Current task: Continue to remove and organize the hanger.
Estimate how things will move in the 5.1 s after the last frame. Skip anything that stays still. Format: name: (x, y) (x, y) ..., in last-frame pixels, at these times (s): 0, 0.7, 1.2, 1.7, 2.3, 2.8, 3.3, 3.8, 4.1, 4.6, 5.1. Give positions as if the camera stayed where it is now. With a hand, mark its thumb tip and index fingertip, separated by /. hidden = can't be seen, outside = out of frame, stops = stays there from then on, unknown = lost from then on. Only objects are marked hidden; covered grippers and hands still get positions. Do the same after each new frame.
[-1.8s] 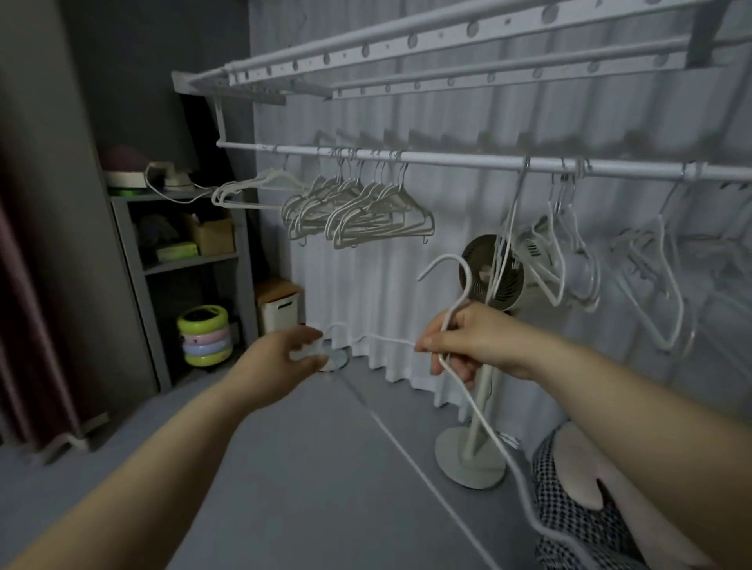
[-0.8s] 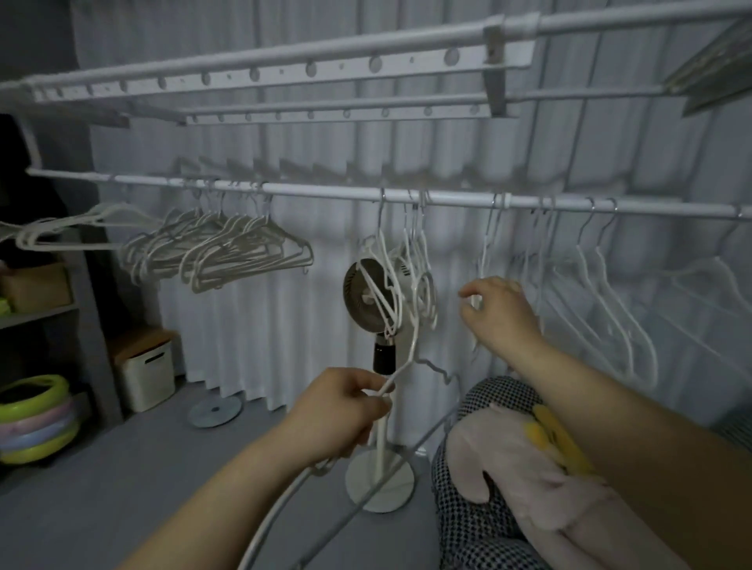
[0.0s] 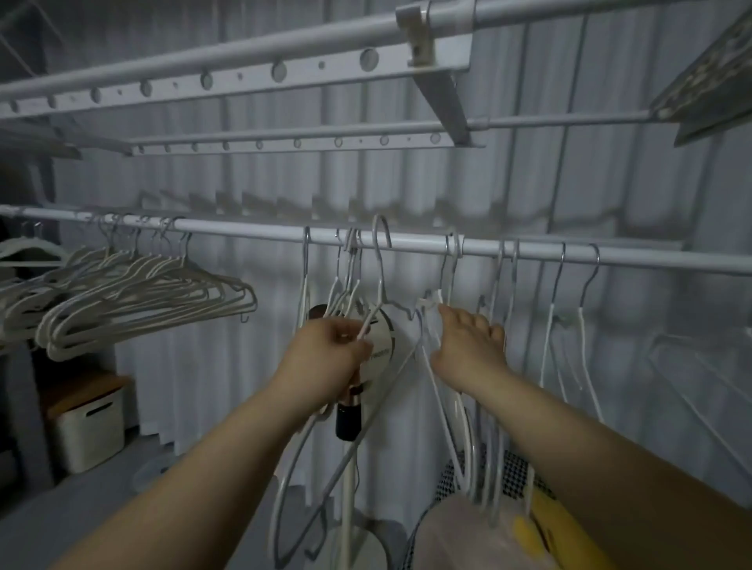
thin white wire hanger: (358, 394) (385, 362) (373, 371) (399, 371) (438, 393) (439, 380) stops
white plastic hanger with metal hook: hidden hidden (334, 338) (319, 339) (359, 324) (351, 380) (213, 449) outside outside outside (283, 514)
left hand: (367, 338)/(381, 339) (400, 308)/(402, 325) (326, 325)/(323, 313) (305, 311)/(302, 317) (347, 297)/(344, 302) (327, 358)/(323, 368) (116, 446)/(98, 471) outside outside outside (273, 472)/(310, 456)
right hand: (430, 344)/(437, 297) (426, 328)/(431, 280) (356, 299)/(364, 285) (380, 320)/(385, 326) (421, 332)/(407, 317) (407, 348)/(389, 334) (256, 388)/(263, 379) outside outside (26, 526)/(35, 519) (411, 384)/(413, 336)

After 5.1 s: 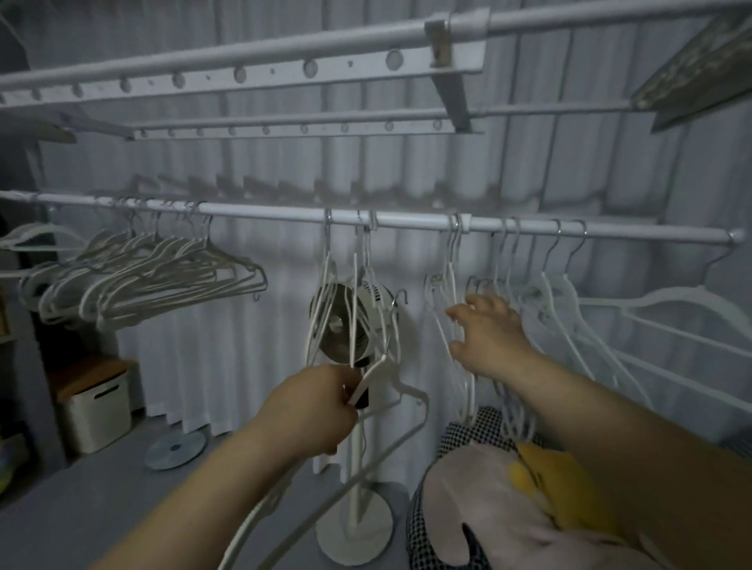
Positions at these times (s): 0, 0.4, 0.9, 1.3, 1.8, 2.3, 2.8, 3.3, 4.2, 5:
white plastic hanger with metal hook: (358, 429) (415, 437) (413, 376) (413, 326) (427, 319) (439, 332) (448, 332) (457, 325) (469, 330) (420, 357)
white wire hanger with small hooks: hidden hidden hidden hidden hidden hidden (357, 318) (352, 309) (367, 363) outside
left hand: (348, 399)/(372, 389) (408, 405)/(424, 396) (407, 336)/(409, 339) (414, 280)/(413, 279) (423, 281)/(423, 275) (355, 293)/(340, 273) (336, 292)/(338, 296) (340, 272)/(335, 277) (350, 346)/(351, 354) outside
right hand: (444, 336)/(441, 299) (460, 347)/(449, 311) (467, 337)/(458, 295) (484, 333)/(478, 288) (481, 333)/(479, 290) (466, 286)/(464, 259) (434, 311)/(424, 270) (460, 309)/(440, 276) (473, 324)/(453, 291) (242, 476)/(241, 500)

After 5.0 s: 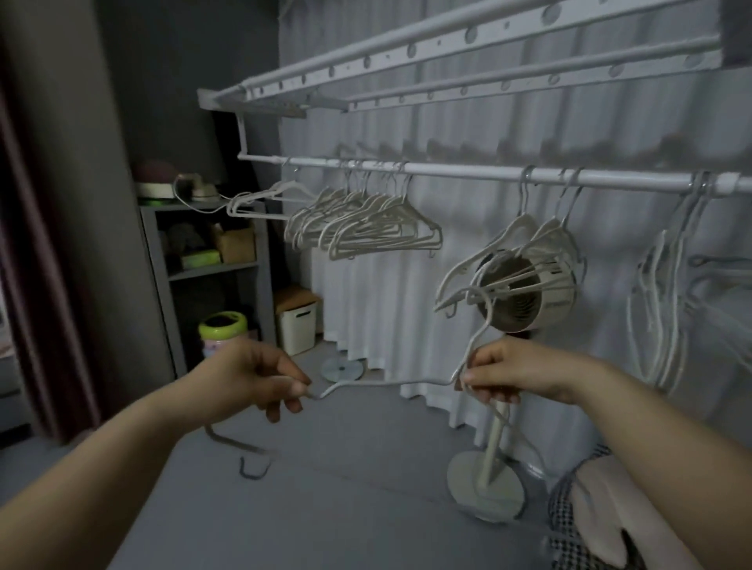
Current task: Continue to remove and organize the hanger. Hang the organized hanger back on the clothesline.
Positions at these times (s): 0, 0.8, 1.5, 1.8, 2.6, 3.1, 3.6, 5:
white wire hanger with small hooks: (411, 429) (430, 493) (504, 352) (558, 311) (585, 292) (588, 290) (573, 290) (650, 311)
white wire hanger with small hooks: hidden hidden hidden hidden (563, 271) (552, 271) (528, 269) (538, 335)
left hand: (322, 405)/(312, 400) (490, 512)/(470, 466) (537, 317)/(556, 319) (576, 276)/(598, 276) (609, 253)/(621, 255) (582, 256)/(581, 232) (518, 262)/(525, 257) (504, 320)/(520, 313)
right hand: (454, 379)/(455, 394) (460, 387)/(465, 419) (609, 302)/(606, 280) (627, 288)/(623, 283) (632, 253)/(625, 238) (628, 253)/(631, 235) (568, 260)/(566, 257) (590, 314)/(594, 296)

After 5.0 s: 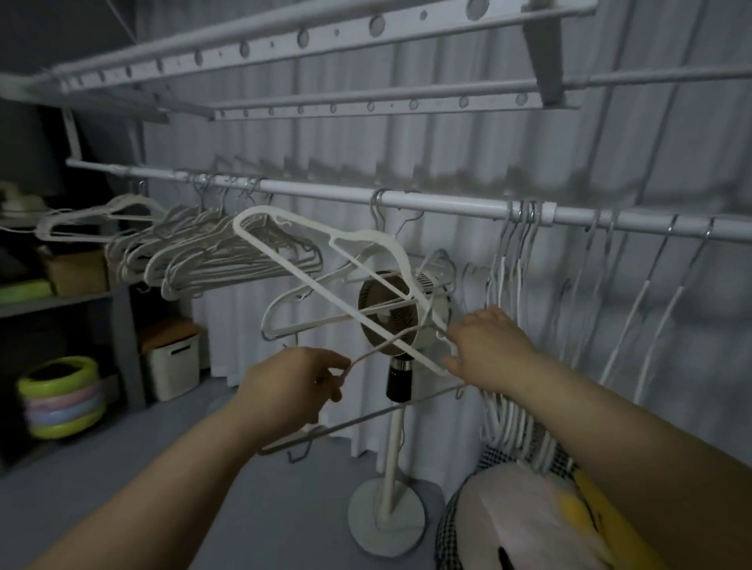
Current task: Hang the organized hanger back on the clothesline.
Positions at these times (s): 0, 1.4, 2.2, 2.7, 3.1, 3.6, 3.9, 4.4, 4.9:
white wire hanger with small hooks: (376, 382) (181, 541) (394, 313) (403, 301) (427, 301) (446, 309) (452, 310) (417, 311) (417, 311)
white plastic hanger with metal hook: (353, 276) (353, 276) (353, 276) (353, 276) (381, 246) (376, 277) (391, 274) (389, 309) (270, 344)
left hand: (336, 368)/(358, 355) (211, 507)/(255, 463) (409, 267)/(420, 256) (422, 266)/(428, 273) (401, 248)/(408, 239) (379, 281)/(380, 282) (389, 269)/(391, 276) (380, 305)/(383, 309) (230, 347)/(232, 349)
right hand: (433, 349)/(440, 326) (295, 396)/(283, 435) (471, 282)/(475, 235) (476, 241)/(482, 196) (469, 233)/(485, 192) (465, 228)/(471, 186) (464, 249)/(471, 202) (439, 274)/(442, 272) (309, 312)/(320, 289)

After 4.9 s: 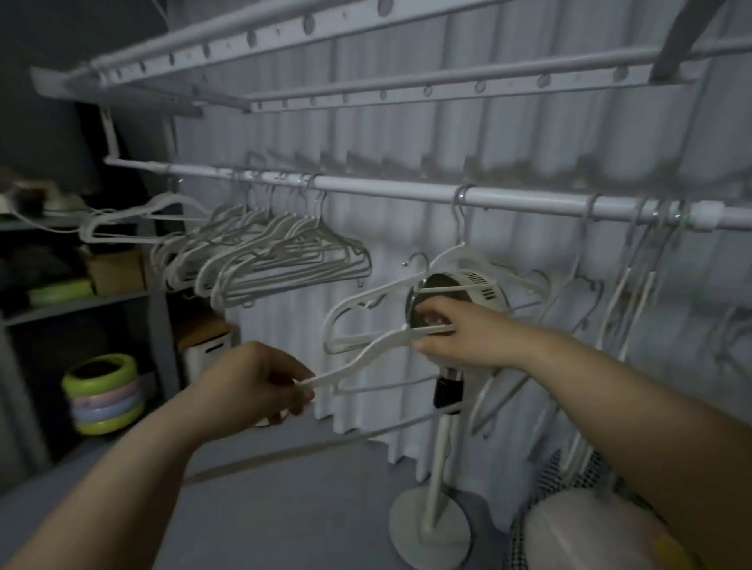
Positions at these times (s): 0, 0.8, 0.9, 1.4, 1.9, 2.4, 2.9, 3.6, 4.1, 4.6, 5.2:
white wire hanger with small hooks: (546, 341) (546, 341) (546, 341) (546, 341) (514, 334) (525, 326) hidden hidden hidden hidden hidden
white plastic hanger with metal hook: (370, 388) (217, 495) (170, 521) (280, 460) (425, 319) (468, 307) (457, 294) hidden hidden hidden hidden
white wire hanger with small hooks: hidden hidden hidden hidden hidden hidden hidden (273, 255) (266, 259) (274, 245) (322, 268)
left hand: (315, 387)/(322, 392) (205, 425)/(222, 429) (233, 474)/(253, 454) (326, 403)/(335, 402) (454, 280)/(465, 275) (494, 277)/(506, 279) (450, 272)/(460, 267) (257, 249)/(256, 227) (246, 243)/(252, 243) (257, 221)/(263, 234) (303, 253)/(298, 265)
right hand: (402, 340)/(404, 308) (268, 388)/(259, 416) (277, 386)/(270, 420) (408, 357)/(420, 355) (540, 266)/(559, 216) (559, 251)/(574, 208) (506, 221)/(509, 207) (361, 211)/(372, 188) (371, 212)/(380, 175) (371, 216)/(378, 181) (363, 227)/(372, 223)

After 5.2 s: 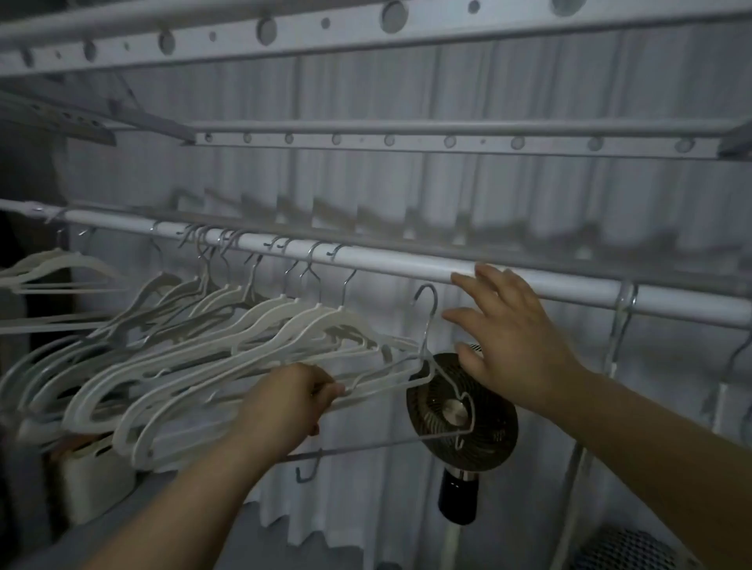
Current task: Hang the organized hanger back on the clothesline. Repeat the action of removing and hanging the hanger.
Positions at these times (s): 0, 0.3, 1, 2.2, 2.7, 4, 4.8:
white wire hanger with small hooks: (382, 405) (356, 463) outside outside (393, 464) (482, 398) (533, 412)
white plastic hanger with metal hook: (294, 364) (294, 364) (294, 364) (294, 364) (294, 364) (328, 374) (342, 367)
left hand: (343, 377)/(340, 404) (277, 444)/(289, 469) outside outside (374, 424)/(401, 422) (287, 358)/(287, 342) (305, 340)/(297, 337)
right hand: (460, 341)/(454, 325) (405, 392)/(416, 368) outside (306, 455)/(309, 520) (490, 324)/(489, 301) (488, 329)/(483, 271) (515, 317)/(491, 251)

